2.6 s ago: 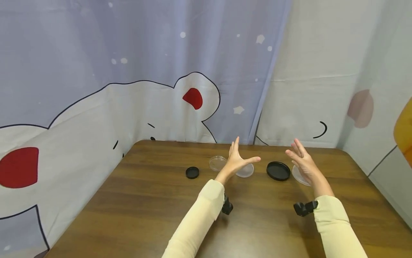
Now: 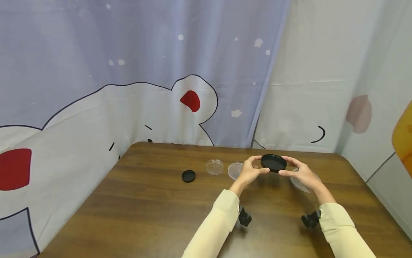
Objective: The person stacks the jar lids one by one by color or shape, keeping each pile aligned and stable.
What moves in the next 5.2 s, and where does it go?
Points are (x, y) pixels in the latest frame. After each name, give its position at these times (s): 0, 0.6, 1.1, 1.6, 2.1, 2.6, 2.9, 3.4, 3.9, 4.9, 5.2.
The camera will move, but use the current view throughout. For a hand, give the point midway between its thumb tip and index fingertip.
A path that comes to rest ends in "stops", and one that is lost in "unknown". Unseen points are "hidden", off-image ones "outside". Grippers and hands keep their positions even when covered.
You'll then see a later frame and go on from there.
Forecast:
large black lid: (274, 163) (262, 155) (250, 156) (238, 163) (229, 174) (225, 181) (225, 186) (223, 188) stops
left hand: (263, 162) (249, 154) (237, 155) (226, 160) (220, 173) (216, 182) (216, 185) (215, 187) (214, 187) (210, 183) (203, 176)
right hand: (277, 163) (265, 155) (254, 157) (243, 162) (232, 174) (228, 181) (228, 185) (226, 187) (226, 189) (228, 188) (231, 180)

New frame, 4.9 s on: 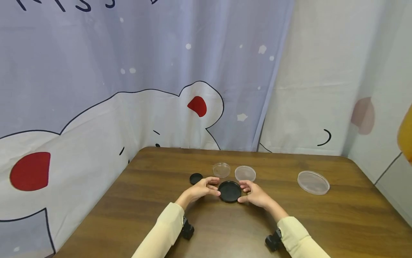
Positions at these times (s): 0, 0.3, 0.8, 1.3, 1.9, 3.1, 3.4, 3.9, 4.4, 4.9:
small black lid: (196, 178) (196, 178) (196, 178) (196, 178) (196, 178) (195, 177) (193, 175) (190, 172) (202, 160) (214, 159)
left hand: (217, 185) (210, 178) (192, 165) (191, 161) (186, 171) (190, 177) (187, 175) (185, 173) (196, 162) (206, 162)
right hand: (235, 190) (238, 182) (228, 171) (204, 161) (202, 173) (196, 178) (193, 176) (191, 172) (204, 161) (215, 160)

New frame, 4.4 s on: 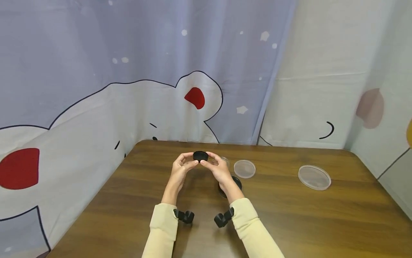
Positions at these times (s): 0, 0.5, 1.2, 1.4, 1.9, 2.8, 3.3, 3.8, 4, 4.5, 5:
small black lid: (200, 156) (212, 155) (223, 165) (224, 167) (226, 174) (227, 178) stops
left hand: (194, 158) (204, 158) (217, 165) (219, 168) (221, 174) (223, 179) (222, 182) stops
right hand: (202, 156) (213, 156) (224, 164) (225, 166) (227, 172) (229, 177) stops

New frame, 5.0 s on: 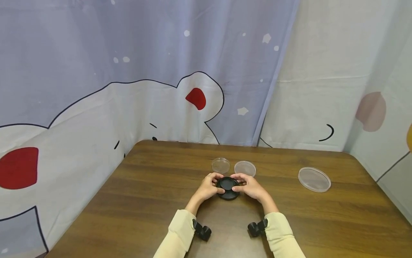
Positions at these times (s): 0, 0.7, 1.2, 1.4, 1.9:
left hand: (222, 184) (221, 184) (223, 181) (226, 176) (250, 170)
right hand: (229, 182) (229, 182) (230, 178) (235, 170) (267, 163)

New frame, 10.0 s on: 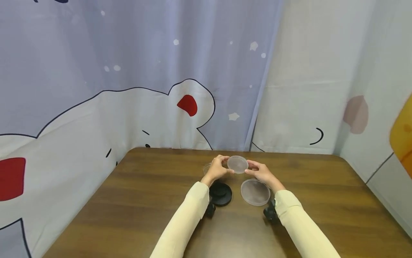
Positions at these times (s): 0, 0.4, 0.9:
medium translucent lid: (238, 164) (241, 162) (252, 166)
left hand: (229, 165) (231, 161) (240, 166)
right hand: (243, 166) (247, 163) (257, 165)

